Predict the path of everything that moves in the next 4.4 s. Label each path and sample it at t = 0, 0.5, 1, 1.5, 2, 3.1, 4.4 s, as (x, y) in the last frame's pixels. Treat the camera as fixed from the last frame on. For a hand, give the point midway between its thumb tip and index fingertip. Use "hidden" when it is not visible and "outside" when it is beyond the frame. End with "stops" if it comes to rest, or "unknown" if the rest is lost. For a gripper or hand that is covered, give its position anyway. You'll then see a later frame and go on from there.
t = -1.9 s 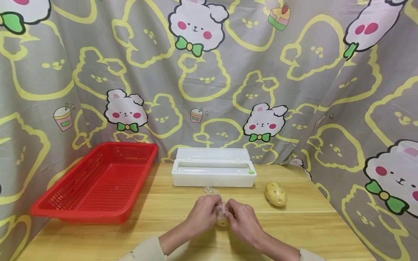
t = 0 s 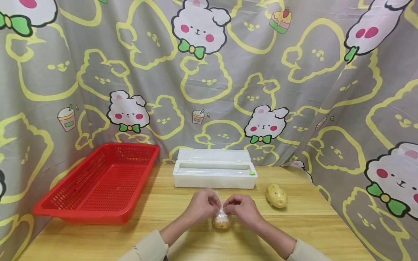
left hand: (218, 211) (220, 213) (218, 214) (216, 214) (216, 214) (207, 202) (217, 197)
right hand: (224, 209) (226, 211) (227, 212) (229, 213) (229, 214) (229, 204) (220, 194)

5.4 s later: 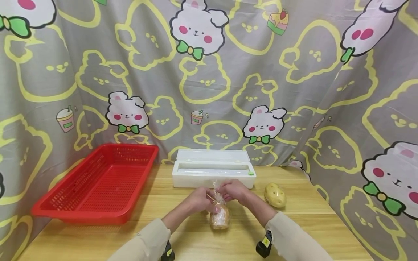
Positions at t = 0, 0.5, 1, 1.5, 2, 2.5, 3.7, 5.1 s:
left hand: (218, 207) (218, 209) (218, 208) (217, 207) (217, 209) (221, 209) (219, 221) (220, 209)
right hand: (218, 193) (221, 196) (223, 200) (222, 205) (222, 217) stops

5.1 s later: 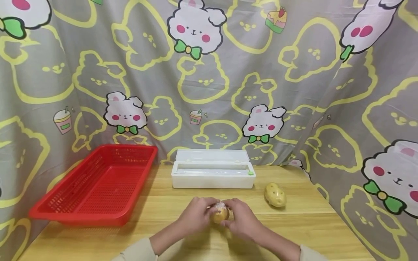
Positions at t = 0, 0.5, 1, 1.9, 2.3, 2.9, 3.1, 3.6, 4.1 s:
plastic-wrapped brown potato: (219, 213) (220, 217) (220, 217) (221, 217) (220, 216) (219, 213) (226, 207) (250, 195) (255, 194)
left hand: (219, 209) (218, 205) (219, 211) (219, 211) (217, 210) (211, 208) (208, 208) (203, 208) (201, 209)
right hand: (221, 218) (224, 209) (224, 211) (224, 210) (220, 202) (217, 211) (225, 205) (250, 194) (256, 194)

